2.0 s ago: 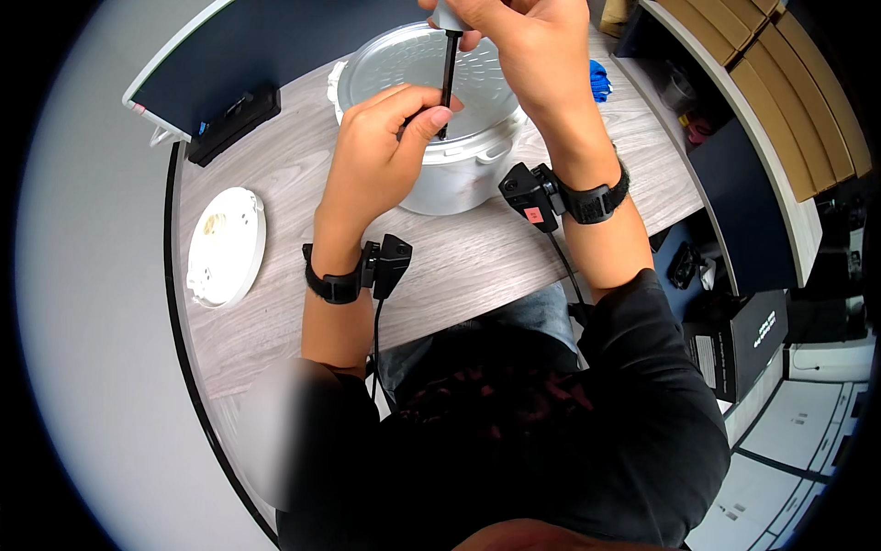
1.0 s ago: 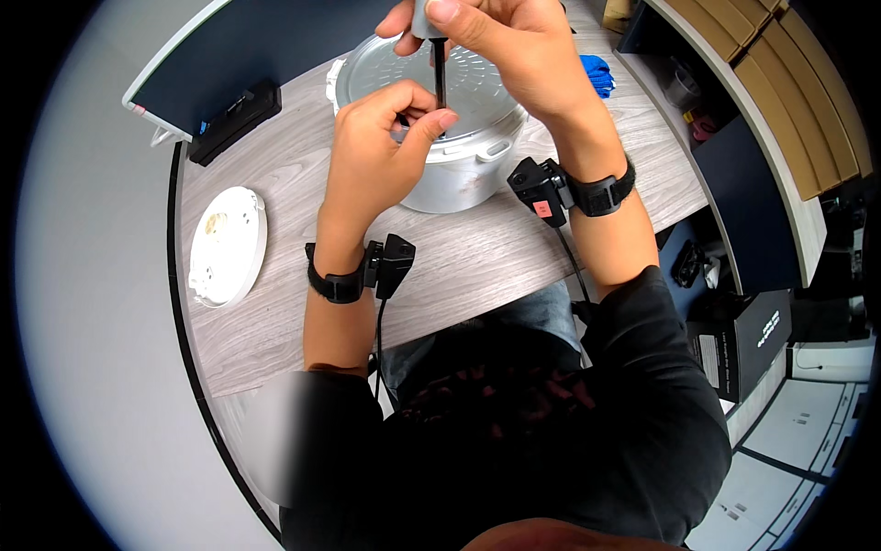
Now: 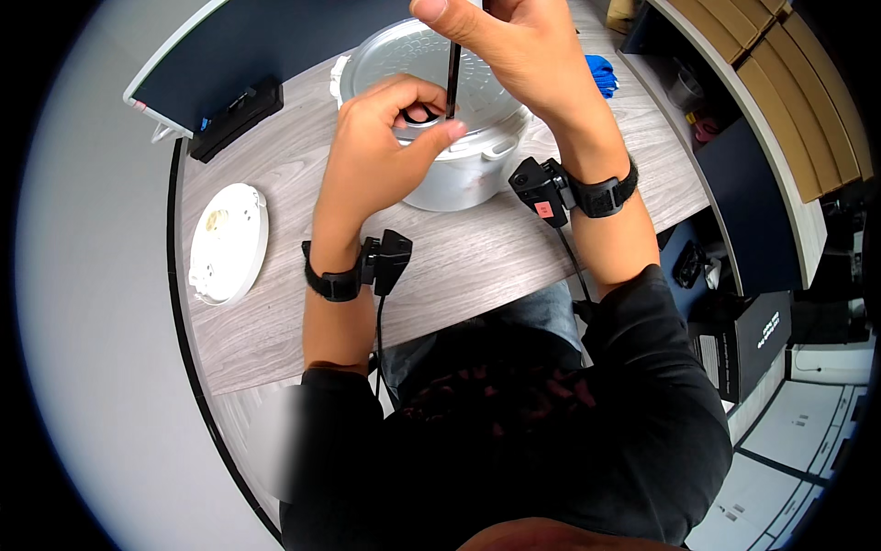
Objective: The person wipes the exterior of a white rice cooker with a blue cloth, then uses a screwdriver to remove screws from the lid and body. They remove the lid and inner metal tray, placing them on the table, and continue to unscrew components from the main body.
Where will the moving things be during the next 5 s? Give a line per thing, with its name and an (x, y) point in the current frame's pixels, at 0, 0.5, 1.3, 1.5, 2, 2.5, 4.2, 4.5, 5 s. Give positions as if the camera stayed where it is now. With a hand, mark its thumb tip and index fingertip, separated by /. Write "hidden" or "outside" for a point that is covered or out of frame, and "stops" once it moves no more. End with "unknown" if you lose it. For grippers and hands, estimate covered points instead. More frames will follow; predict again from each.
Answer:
gray-handled screwdriver: (456, 45) (451, 39) (453, 37) (447, 36) (454, 33) (455, 36) (658, 167) (651, 173) (651, 174)
left hand: (460, 131)/(447, 116) (449, 146)/(437, 120) (446, 142)/(437, 129) (446, 142)/(437, 130) (447, 142)/(438, 131) (447, 142)/(438, 131) (576, 198)/(577, 192) (600, 184)/(602, 183) (591, 186)/(597, 187)
right hand: (412, 11)/outside (420, 5)/outside outside outside outside outside (679, 145)/(685, 126) (667, 153)/(672, 141) (665, 153)/(668, 144)

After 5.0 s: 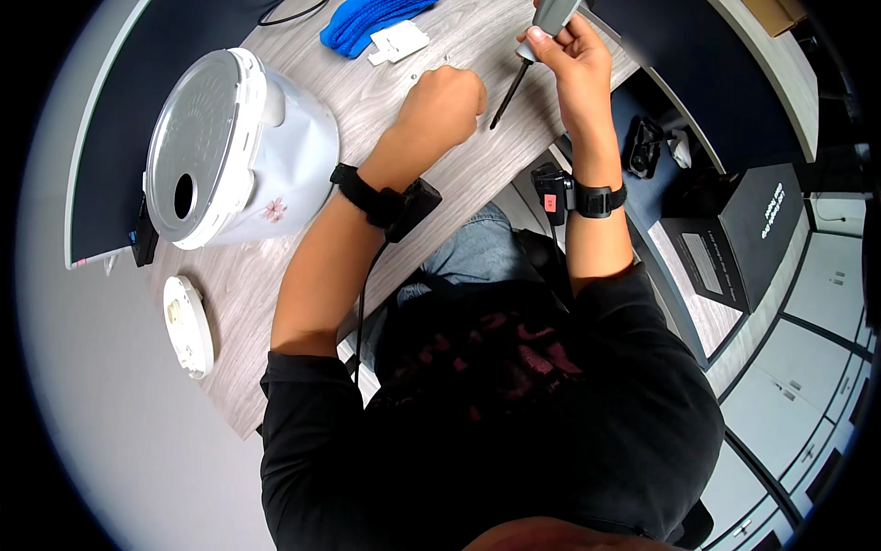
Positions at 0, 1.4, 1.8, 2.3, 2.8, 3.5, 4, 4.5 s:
gray-handled screwdriver: (526, 62) (368, 94) (367, 95) (357, 110) stops
round metal tray with hole: (193, 143) (193, 143) (193, 143) (193, 143) (207, 121) (155, 170) (171, 259) (203, 241)
left hand: (463, 108)/(472, 105) (418, 184)/(398, 143) (388, 202)/(372, 154) (211, 223)/(154, 194) (222, 192)/(177, 161) (174, 233)/(132, 200) (210, 304)/(175, 279) (248, 284)/(219, 257)
right hand: (526, 29)/(529, 16) (347, 88)/(365, 77) (348, 87)/(367, 73) (276, 115)/(237, 35) (286, 107)/(256, 37) (198, 151)/(175, 85) (196, 282)/(168, 241) (229, 251)/(222, 209)

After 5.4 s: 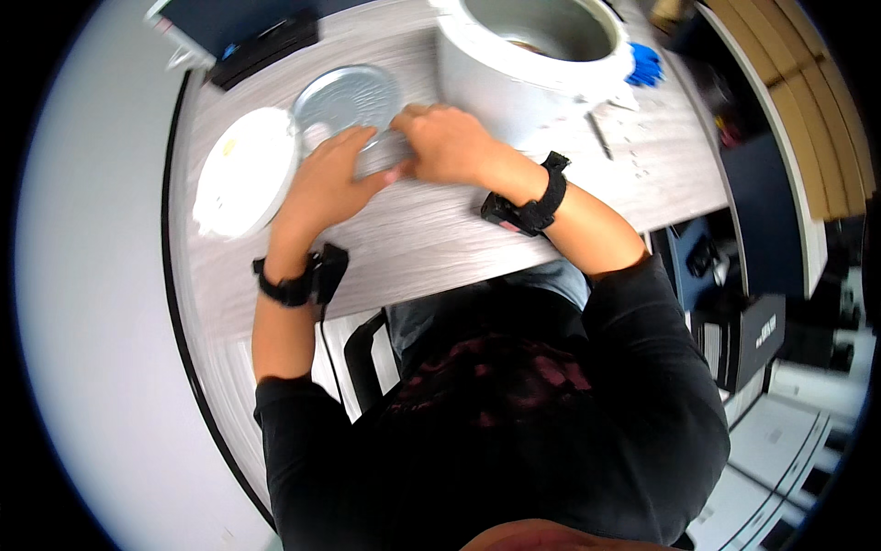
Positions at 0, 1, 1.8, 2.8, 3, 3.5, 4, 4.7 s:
blue cloth: (643, 65) (610, 61) (682, 80) (672, 79) (659, 77) (622, 72) (595, 96) (558, 73)
white rice cooker: (530, 58) (530, 58) (530, 58) (530, 58) (530, 49) (490, 64) (487, 60) (459, 42)
left hand: (386, 177)/(369, 130) (619, 174)/(611, 115) (666, 188)/(646, 79) (607, 105)/(610, 52) (575, 105)/(586, 66) (457, 109)/(483, 69) (525, 114)/(530, 73) (486, 103)/(486, 61)
right hand: (399, 172)/(402, 130) (585, 76)/(576, 33) (670, 96)/(690, 55) (647, 88)/(672, 42) (631, 88)/(654, 39) (606, 98)/(611, 30) (561, 120)/(573, 49) (557, 118)/(527, 44)

